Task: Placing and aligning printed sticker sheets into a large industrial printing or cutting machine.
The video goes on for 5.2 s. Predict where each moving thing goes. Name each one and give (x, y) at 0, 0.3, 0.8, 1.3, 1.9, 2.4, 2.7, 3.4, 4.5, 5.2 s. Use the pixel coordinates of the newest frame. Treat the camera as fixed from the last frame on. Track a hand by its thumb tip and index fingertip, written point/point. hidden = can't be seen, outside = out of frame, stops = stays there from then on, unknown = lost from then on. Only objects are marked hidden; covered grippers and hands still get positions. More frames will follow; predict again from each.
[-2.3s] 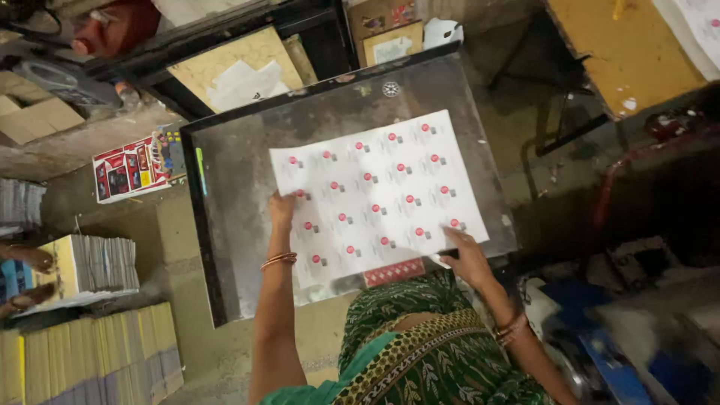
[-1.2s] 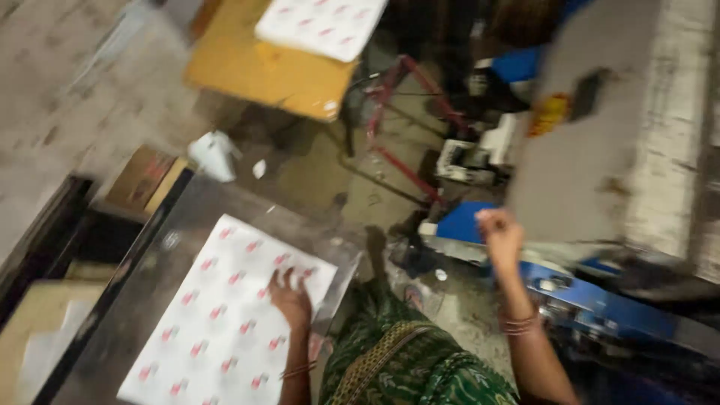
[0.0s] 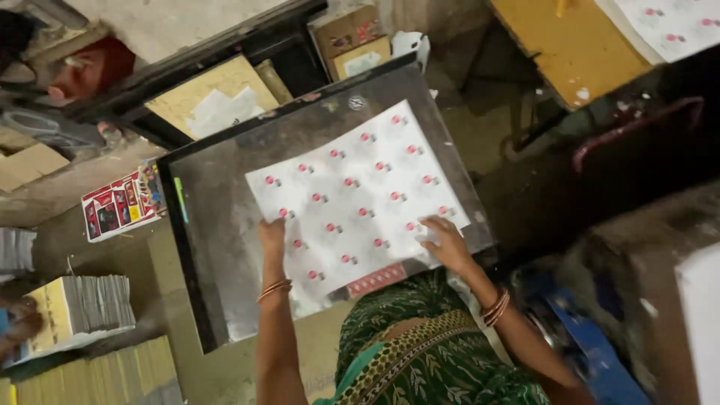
white sticker sheet with red logos: (354, 200) (347, 208) (358, 207) (426, 219) (426, 219) (426, 219) hidden hidden hidden hidden
white sticker sheet with red logos: hidden hidden hidden hidden outside (411, 193) (364, 213) (379, 213) (379, 213) hidden
white sticker sheet with red logos: hidden hidden hidden hidden outside hidden hidden hidden (674, 232) (368, 213)
left hand: (282, 218)/(279, 214) (267, 197)/(245, 187) (286, 185)/(280, 175) (441, 217)/(442, 203) (487, 240)/(489, 225) (322, 197)/(319, 197) (281, 208)/(271, 205) (327, 185)/(318, 171) (480, 249)/(480, 224) (280, 203)/(258, 189)
right hand: (422, 243)/(421, 220) (449, 258)/(461, 209) (457, 251)/(473, 223) outside outside (441, 248)/(442, 230) (437, 267)/(438, 233) (482, 264)/(499, 244) (506, 242)/(499, 241) (456, 263)/(469, 218)

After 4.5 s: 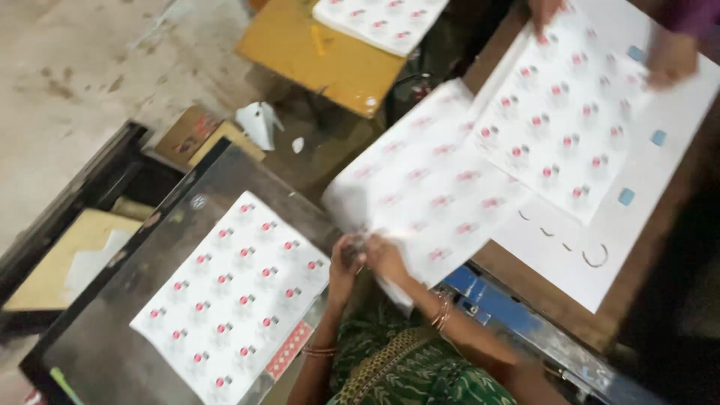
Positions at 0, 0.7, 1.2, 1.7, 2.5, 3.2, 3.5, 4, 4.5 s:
white sticker sheet with red logos: (428, 191) (207, 309) (217, 299) (266, 283) (266, 283) hidden hidden hidden hidden
white sticker sheet with red logos: (562, 113) hidden hidden hidden (444, 179) (259, 285) (276, 281) (260, 275) (260, 275)
white sticker sheet with red logos: hidden hidden hidden hidden (589, 108) hidden hidden hidden outside
left hand: (355, 267)/(343, 247) (171, 330)/(141, 330) (177, 293)/(174, 294) (318, 255)/(310, 243) (372, 258)/(356, 239) (169, 323)/(143, 323) (182, 296)/(183, 298) (278, 270)/(267, 259) (359, 238)/(348, 227)
right hand: (364, 252)/(362, 253) (339, 292)/(326, 250) (352, 278)/(356, 250) (559, 248)/(547, 249) (389, 244)/(388, 247) (341, 298)/(324, 257) (360, 275)/(359, 242) (400, 264)/(399, 256) outside

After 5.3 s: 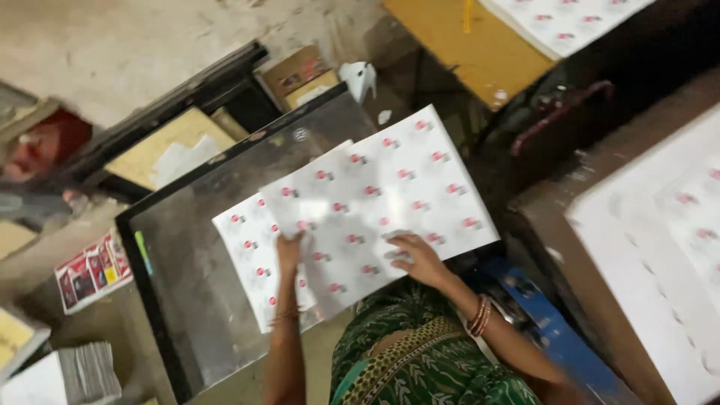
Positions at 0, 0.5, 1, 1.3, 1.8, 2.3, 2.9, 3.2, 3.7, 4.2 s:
white sticker sheet with red logos: (377, 208) (330, 238) (322, 229) (322, 229) (322, 229) (322, 229) hidden hidden hidden hidden
white sticker sheet with red logos: (695, 214) hidden hidden hidden outside (474, 201) (341, 237) (353, 241) (343, 226) (343, 226)
left hand: (302, 231)/(294, 238) (245, 225)/(231, 212) (259, 218)/(247, 208) (381, 233)/(380, 218) (442, 230)/(441, 216) (393, 227)/(390, 231) (252, 238)/(229, 229) (262, 221)/(261, 213) (357, 231)/(350, 216) (450, 237)/(446, 219)
right hand: (392, 264)/(387, 240) (424, 270)/(427, 229) (429, 261)/(441, 237) (548, 279)/(542, 281) outside (416, 278)/(419, 267) (427, 280)/(428, 232) (439, 264)/(449, 235) (501, 283)/(505, 271) outside

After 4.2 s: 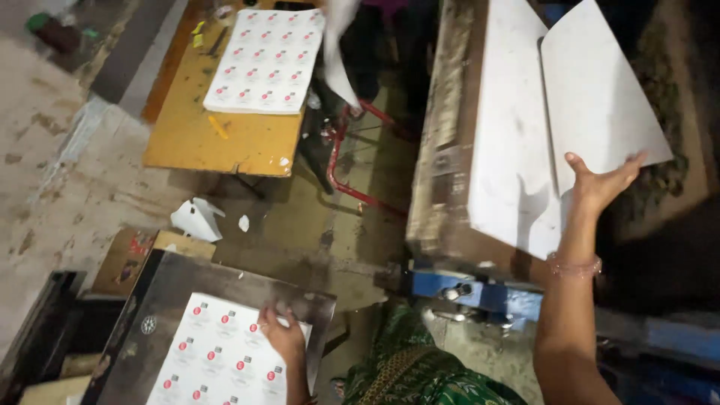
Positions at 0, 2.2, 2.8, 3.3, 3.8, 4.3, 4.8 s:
white sticker sheet with red logos: (602, 101) (245, 343) (245, 343) hidden hidden hidden hidden
white sticker sheet with red logos: hidden (647, 110) (397, 197) outside (199, 376) (209, 380) (209, 380)
white sticker sheet with red logos: hidden hidden (410, 90) hidden hidden hidden (607, 153)
left hand: (289, 308)/(273, 299) (243, 361)/(229, 360) (321, 311)/(306, 297) outside outside (175, 398)/(161, 404) (286, 308)/(279, 301)
right hand: (571, 155)/(648, 150) (525, 216)/(554, 176) (371, 242)/(365, 240) (300, 363)/(281, 348) unknown

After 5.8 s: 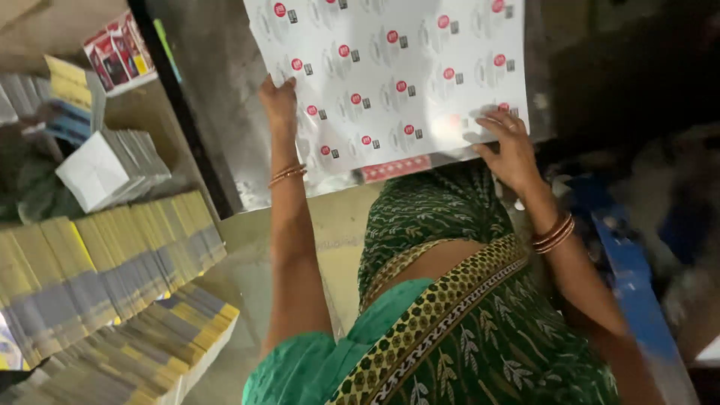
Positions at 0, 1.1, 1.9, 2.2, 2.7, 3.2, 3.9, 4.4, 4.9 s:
white sticker sheet with red logos: (394, 68) (457, 62) (457, 62) (457, 62) hidden hidden hidden hidden hidden
white sticker sheet with red logos: hidden hidden outside (601, 81) (376, 73) (396, 76) (376, 63) (376, 63) hidden
white sticker sheet with red logos: hidden hidden outside outside outside outside outside outside (386, 69)
left hand: (296, 79)/(291, 70) (422, 89)/(421, 70) (504, 135)/(509, 117) (455, 121)/(454, 117) (290, 102)/(280, 97) (291, 46)/(290, 40) (507, 105)/(511, 88) (536, 134)/(545, 109) (309, 91)/(306, 87)
right hand: (476, 149)/(479, 123) (591, 180)/(595, 175) outside (462, 164)/(466, 127) (451, 152)/(460, 118) (504, 130)/(525, 104) outside outside (467, 140)/(466, 115)

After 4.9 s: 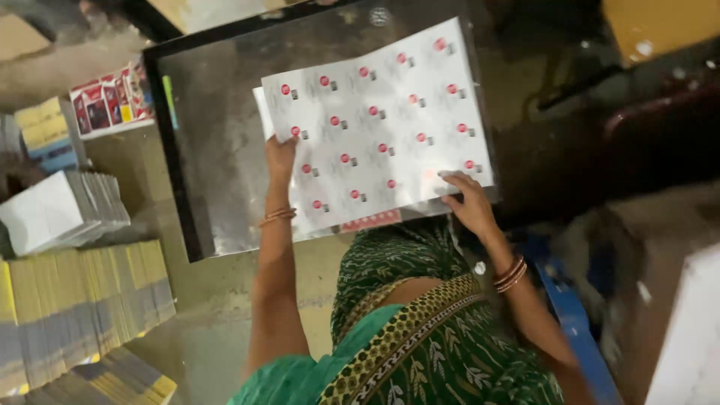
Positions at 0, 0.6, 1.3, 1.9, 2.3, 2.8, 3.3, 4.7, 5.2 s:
white sticker sheet with red logos: (377, 129) (390, 127) (395, 141) (395, 141) (395, 141) (395, 141) (395, 141) (395, 141) hidden
white sticker sheet with red logos: hidden hidden hidden hidden hidden hidden hidden (548, 164) (389, 161)
left hand: (299, 138)/(296, 133) (297, 87)/(295, 75) (300, 93)/(283, 73) (309, 90)/(293, 72) (312, 102)/(297, 83) (317, 96)/(297, 79) (477, 171)/(479, 154) (415, 158)/(403, 155) (287, 127)/(270, 111)
right hand: (445, 200)/(445, 178) (463, 196)/(493, 171) (405, 162)/(431, 135) (470, 152)/(500, 146) (482, 161)/(509, 156) (515, 191)/(526, 189) outside (462, 237)/(471, 207) (458, 230)/(481, 187)

